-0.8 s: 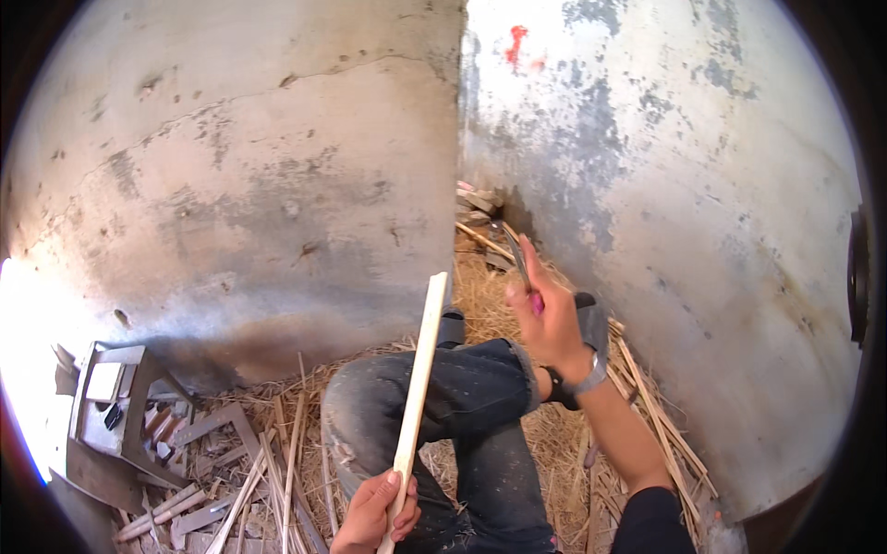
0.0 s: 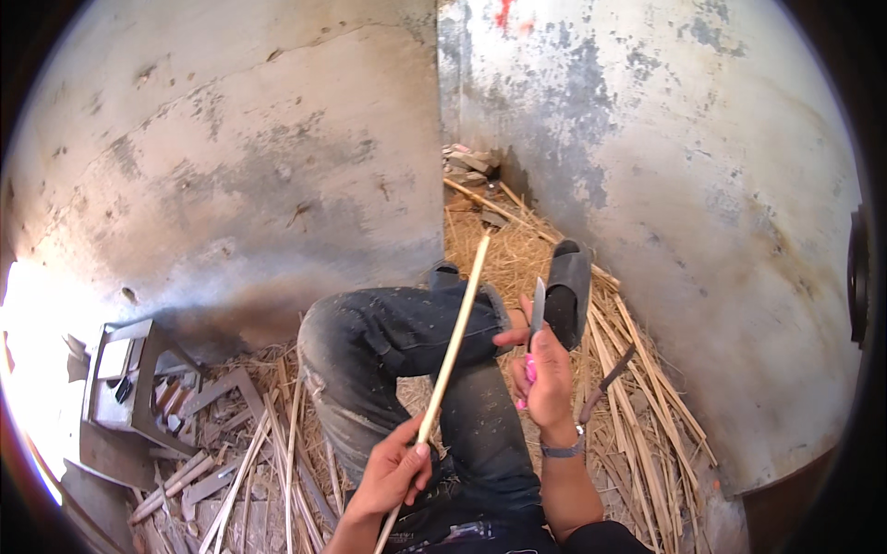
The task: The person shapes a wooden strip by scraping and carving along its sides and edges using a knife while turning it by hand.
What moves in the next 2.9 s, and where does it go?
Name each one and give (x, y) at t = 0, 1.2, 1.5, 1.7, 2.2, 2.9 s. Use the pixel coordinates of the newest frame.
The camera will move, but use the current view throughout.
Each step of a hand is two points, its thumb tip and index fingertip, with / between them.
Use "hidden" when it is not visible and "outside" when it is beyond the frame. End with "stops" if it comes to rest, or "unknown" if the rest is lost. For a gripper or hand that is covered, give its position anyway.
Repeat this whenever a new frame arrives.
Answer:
long wooden strip: (443, 377) (354, 342) (361, 345) (363, 341) (362, 340) (373, 347)
knife with pink handle: (536, 325) (380, 254) (385, 247) (380, 261) (369, 299) (353, 358)
left hand: (424, 441)/(432, 413) (340, 412)/(334, 384) (343, 410)/(342, 386) (344, 408)/(344, 384) (338, 410)/(348, 381) (335, 419)/(368, 401)
right hand: (532, 334)/(523, 302) (393, 296)/(376, 274) (386, 295)/(384, 289) (384, 361)/(352, 328) (378, 358)/(355, 321) (399, 346)/(372, 304)

